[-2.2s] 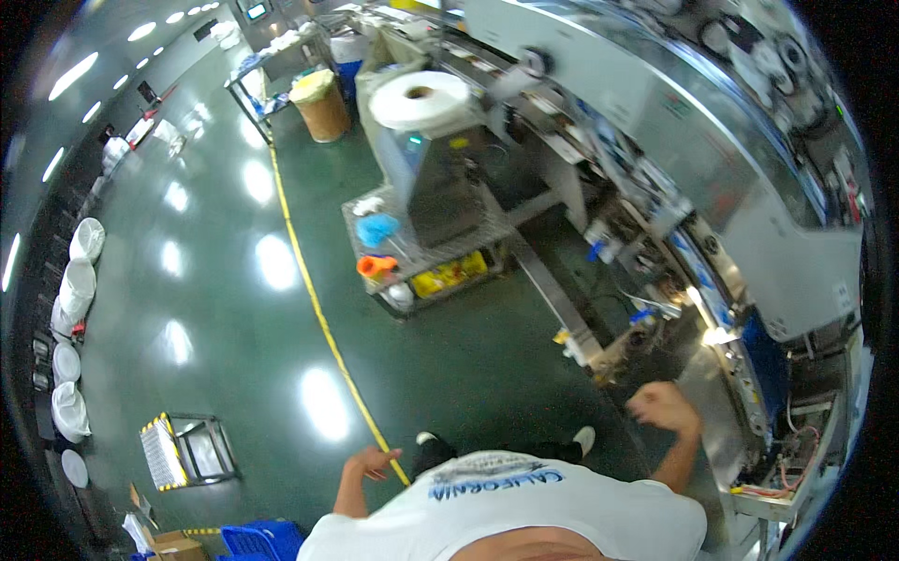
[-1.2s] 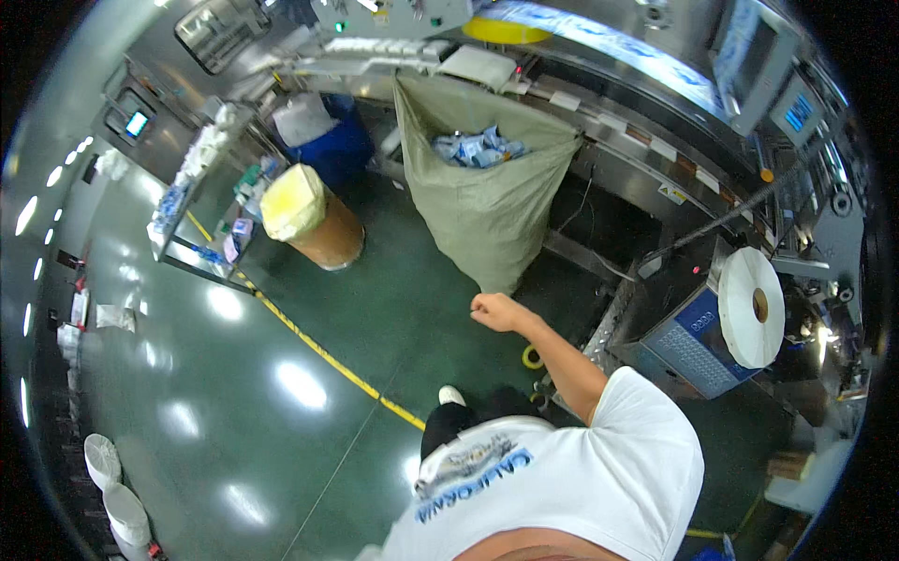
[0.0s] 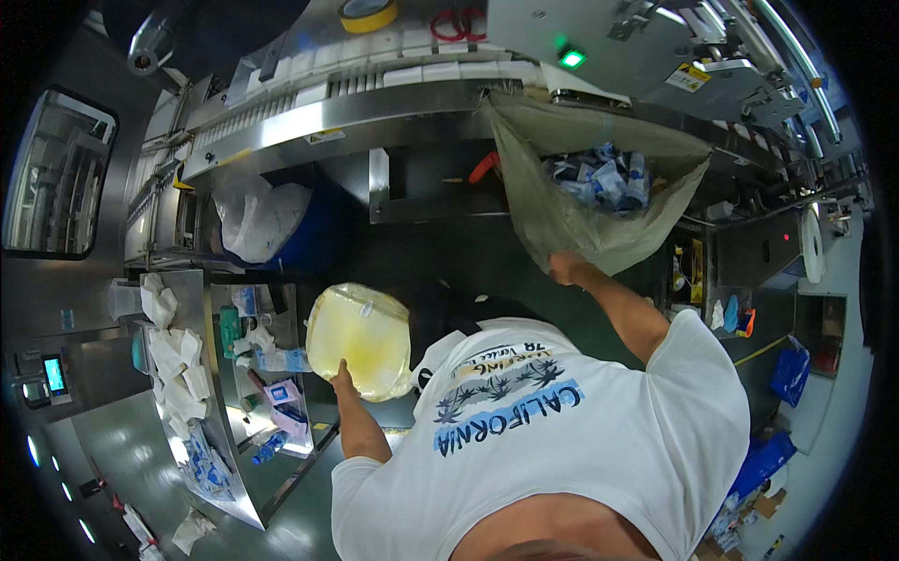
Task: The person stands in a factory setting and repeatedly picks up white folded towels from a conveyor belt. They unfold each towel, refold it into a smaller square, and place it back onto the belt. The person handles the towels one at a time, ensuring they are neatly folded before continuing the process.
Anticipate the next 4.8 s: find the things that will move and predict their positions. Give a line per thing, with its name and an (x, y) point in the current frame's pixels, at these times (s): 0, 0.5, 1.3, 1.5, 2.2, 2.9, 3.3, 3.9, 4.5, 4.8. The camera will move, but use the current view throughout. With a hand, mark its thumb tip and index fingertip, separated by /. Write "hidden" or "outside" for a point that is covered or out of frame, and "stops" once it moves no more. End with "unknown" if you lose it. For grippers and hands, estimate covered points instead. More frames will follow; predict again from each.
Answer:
brown drum with yellow padded top: (360, 341) (371, 315) hidden hidden hidden (320, 296) (320, 296) hidden hidden hidden
white folded towel: hidden hidden hidden hidden hidden (151, 268) (153, 267) (141, 273) (129, 280) (170, 197)
white folded towel: hidden hidden hidden hidden hidden (155, 272) (156, 275) (142, 280) (128, 286) (171, 209)
left hand: (335, 346)/(327, 358) (331, 323)/(326, 352) (318, 283)/(315, 288) (317, 279)/(314, 283) (331, 247)/(303, 239) (343, 237)/(325, 225) (346, 240)/(332, 225) (312, 263)/(301, 249) (299, 254)/(291, 243) (238, 229)/(266, 198)
right hand: (546, 275)/(552, 272) (537, 261)/(542, 258) (406, 226)/(413, 224) (401, 238)/(408, 236) (343, 222)/(345, 217) (182, 264)/(182, 244) (158, 274)/(171, 256) (152, 266)/(159, 253) (128, 282)/(133, 273) (187, 206)/(183, 188)

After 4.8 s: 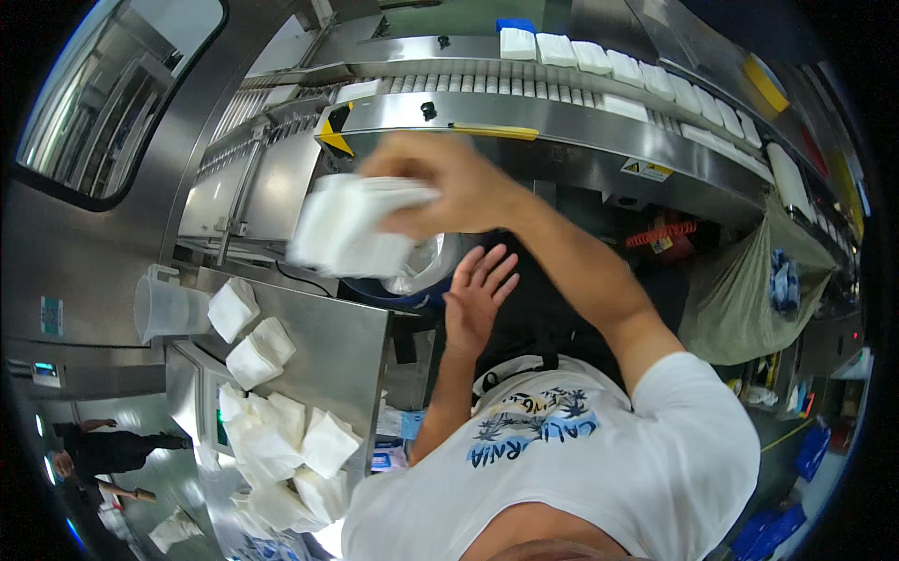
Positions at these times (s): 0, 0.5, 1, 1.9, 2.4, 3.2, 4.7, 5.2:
white folded towel: (362, 213) (599, 246) (641, 253) (574, 250) (471, 45) (459, 48) stops
white folded towel: (351, 243) (574, 253) (566, 259) (544, 272) (516, 304) (522, 275) (385, 50) (388, 55)
left hand: (446, 300)/(478, 251) (560, 266)/(568, 222) (560, 253)/(573, 238) (547, 279)/(547, 259) (515, 299)/(515, 283) (531, 273)/(513, 246) (383, 50)/(380, 53) (401, 47)/(392, 48)
right hand: (378, 243)/(365, 200) (603, 268)/(608, 237) (649, 258)/(653, 255) (581, 252)/(572, 243) (484, 44)/(496, 40) (542, 234)/(536, 213) (550, 236)/(545, 216) (570, 273)/(567, 261)

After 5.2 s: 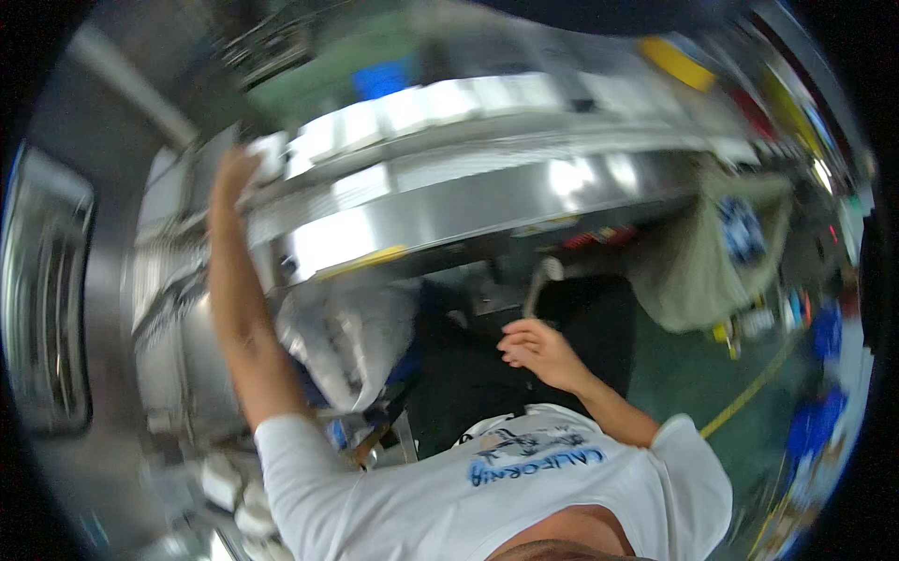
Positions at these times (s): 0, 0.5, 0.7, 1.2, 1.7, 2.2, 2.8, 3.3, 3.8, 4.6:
white folded towel: outside outside outside outside outside (448, 401) (582, 332) (606, 387) (621, 367) (610, 381)
white folded towel: hidden hidden hidden outside outside (438, 411) (549, 369) (527, 391) (563, 391) (550, 394)
left hand: (277, 141)/(269, 143) (235, 150)/(224, 153) (353, 327)/(343, 320) (486, 419)/(472, 410) (439, 445)/(431, 425) (402, 418)/(418, 373) (521, 357)/(532, 315) (543, 389)/(559, 347) (591, 381)/(586, 366) (573, 389)/(580, 371)
right hand: (513, 349)/(508, 333) (498, 349)/(494, 332) (474, 322)/(465, 311) (363, 523)/(336, 499) outside/(329, 552) (441, 417)/(445, 349) (590, 327)/(610, 291) (602, 352)/(591, 317) (633, 384)/(631, 317) (602, 385)/(602, 357)

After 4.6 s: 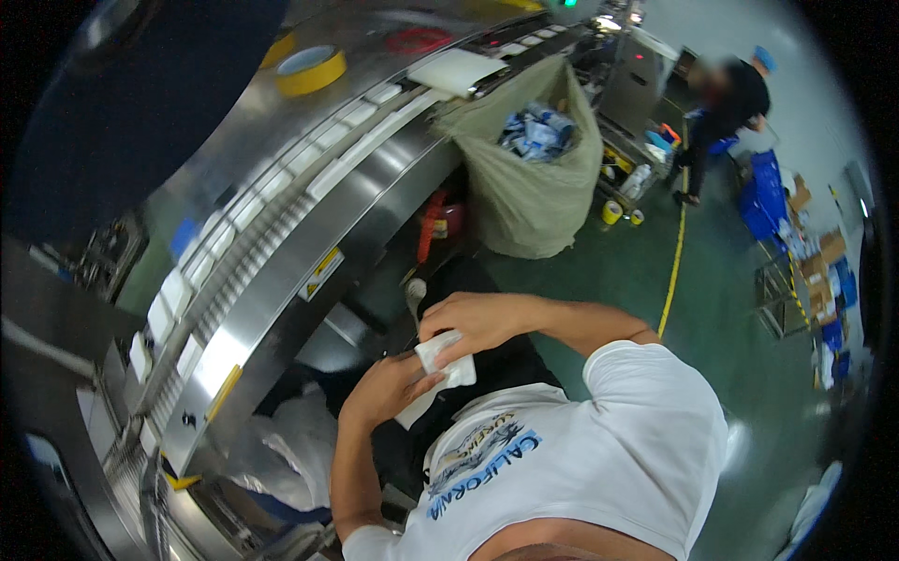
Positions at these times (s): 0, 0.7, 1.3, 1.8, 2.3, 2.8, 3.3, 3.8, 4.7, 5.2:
white folded towel: (447, 359) (419, 350) (399, 246) (401, 136) (422, 131) stops
white folded towel: (417, 403) (426, 396) (415, 392) (414, 407) (418, 379) (426, 328) (435, 328) (430, 338) (437, 346) (414, 347)
left hand: (438, 384)/(436, 366) (424, 366)/(422, 361) (423, 379)/(401, 353) (420, 394)/(395, 371) (425, 371)/(386, 340) (454, 342)/(384, 296) (441, 346)/(405, 314) (430, 357)/(405, 331) (418, 354)/(393, 332) (404, 356)/(393, 345)
right hand: (446, 366)/(430, 345) (423, 338)/(422, 330) (404, 236)/(398, 225) (409, 127)/(428, 119) (436, 130)/(451, 107) (441, 357)/(415, 323) (448, 322)/(420, 302) (458, 342)/(443, 318) (446, 345)/(433, 329) (435, 343)/(422, 331)

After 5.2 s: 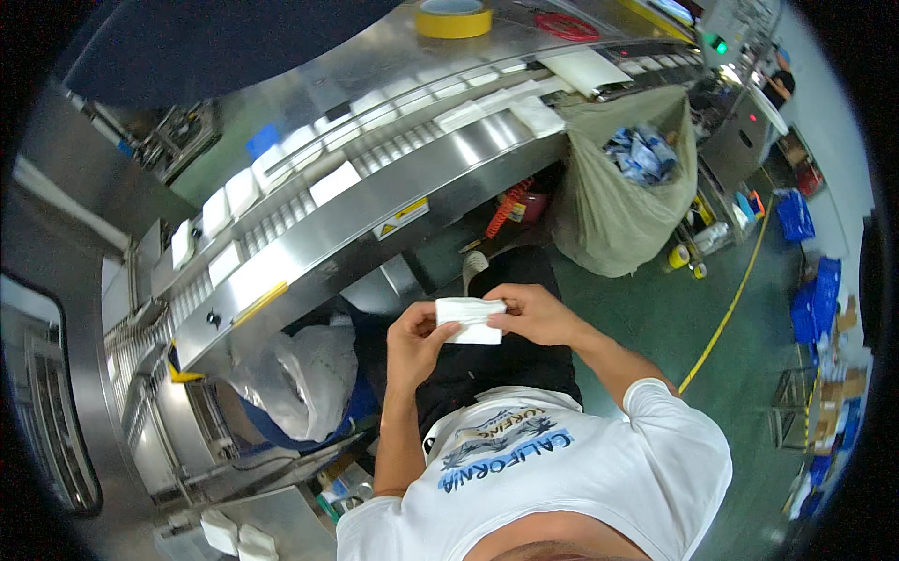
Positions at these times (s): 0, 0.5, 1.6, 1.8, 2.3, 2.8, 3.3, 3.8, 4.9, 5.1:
white folded towel: (469, 320) (420, 302) (188, 264) (161, 275) (175, 256) (171, 256) stops
white folded towel: (219, 532) (219, 532) (219, 532) (219, 532) (219, 532) (219, 532) (219, 532) (225, 533) (425, 409) (461, 354)
small stack of white folded towels: (222, 536) (222, 536) (222, 536) (222, 536) (222, 536) (222, 536) (222, 536) (230, 537) (411, 415) (446, 361)
left hand: (457, 325)/(450, 310) (422, 311)/(401, 294) (177, 267)/(176, 267) (156, 270)/(156, 269) (168, 256)/(168, 263) (140, 280)/(138, 286) (356, 441)/(338, 441) (295, 538)/(286, 534) (376, 386)/(407, 350) (439, 369)/(460, 310)
right hand: (491, 323)/(483, 307) (444, 307)/(437, 292) (216, 281)/(223, 265) (278, 315)/(266, 292) (454, 304)/(450, 291) (406, 313)/(396, 306) (266, 423)/(261, 417) (226, 540)/(212, 524) (453, 391)/(383, 392) (482, 349)/(406, 317)

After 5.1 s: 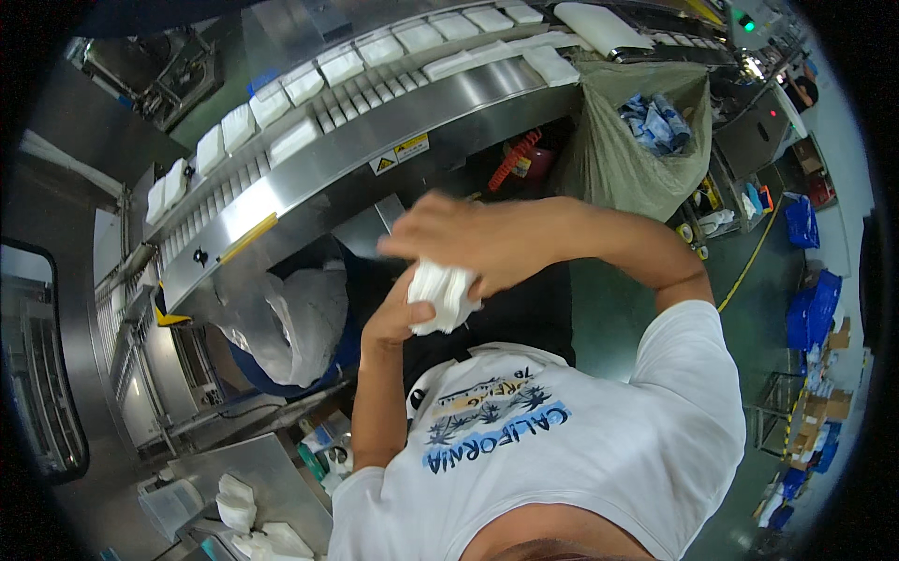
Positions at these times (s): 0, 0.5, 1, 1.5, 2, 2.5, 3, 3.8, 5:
white folded towel: (452, 293) (477, 251) (483, 218) (491, 249) (510, 165) hidden hidden hidden hidden
small stack of white folded towels: (435, 299) (441, 260) (402, 261) (438, 284) (423, 267) (432, 278) (446, 254) (452, 226) (447, 230)
left hand: (428, 309)/(454, 250) (457, 290)/(449, 218) (373, 273)/(420, 218) (433, 301)/(450, 247) (413, 284)/(439, 232) (423, 296)/(437, 250) (429, 263)/(454, 222) (510, 271)/(417, 188) (442, 253)/(427, 208)
right hand: (475, 291)/(395, 248) (494, 269)/(477, 232) (495, 211)/(499, 195) (504, 235)/(497, 233) (524, 162)/(515, 153) (503, 11)/outside (529, 14)/(537, 11) (468, 247)/(465, 216) (498, 223)/(496, 193)

